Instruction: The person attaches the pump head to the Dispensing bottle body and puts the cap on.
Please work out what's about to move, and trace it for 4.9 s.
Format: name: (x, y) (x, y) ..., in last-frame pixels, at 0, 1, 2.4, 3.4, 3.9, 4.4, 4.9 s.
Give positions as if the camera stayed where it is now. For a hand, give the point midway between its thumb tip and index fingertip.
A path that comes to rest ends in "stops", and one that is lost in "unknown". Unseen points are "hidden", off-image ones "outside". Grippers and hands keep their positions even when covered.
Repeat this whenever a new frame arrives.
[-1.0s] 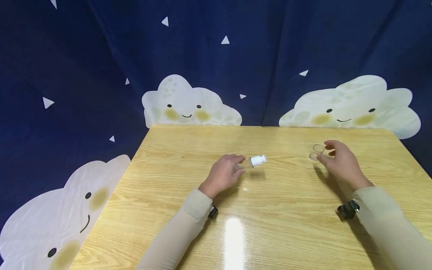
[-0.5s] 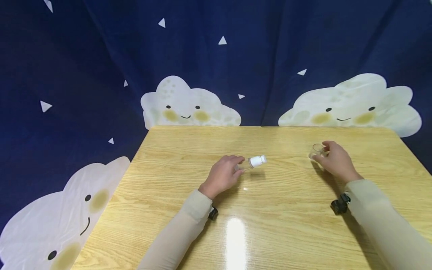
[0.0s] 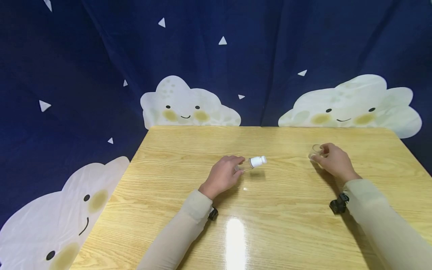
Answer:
clear plastic cap: (315, 152) (315, 154) (315, 153) (305, 155) (297, 159) (291, 160) (282, 164)
right hand: (317, 150) (316, 156) (313, 154) (304, 155) (298, 158) (294, 160) (286, 163)

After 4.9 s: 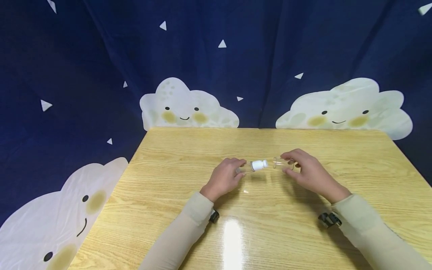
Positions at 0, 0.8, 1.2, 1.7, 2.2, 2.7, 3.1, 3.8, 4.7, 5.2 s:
clear bottle with white pump head: (250, 167) (254, 169) (255, 170) (255, 170) (257, 170) (255, 168) (254, 170) (251, 169) (231, 156) (221, 151)
clear plastic cap: (280, 164) (276, 167) (269, 168) (267, 169) (267, 168) (266, 166) (264, 168) (262, 166) (240, 151) (226, 144)
left hand: (247, 168) (251, 170) (252, 171) (252, 172) (254, 170) (257, 169) (256, 171) (254, 171) (236, 157) (226, 152)
right hand: (284, 163) (275, 165) (271, 167) (270, 167) (272, 168) (270, 165) (268, 166) (272, 163) (279, 162) (280, 163)

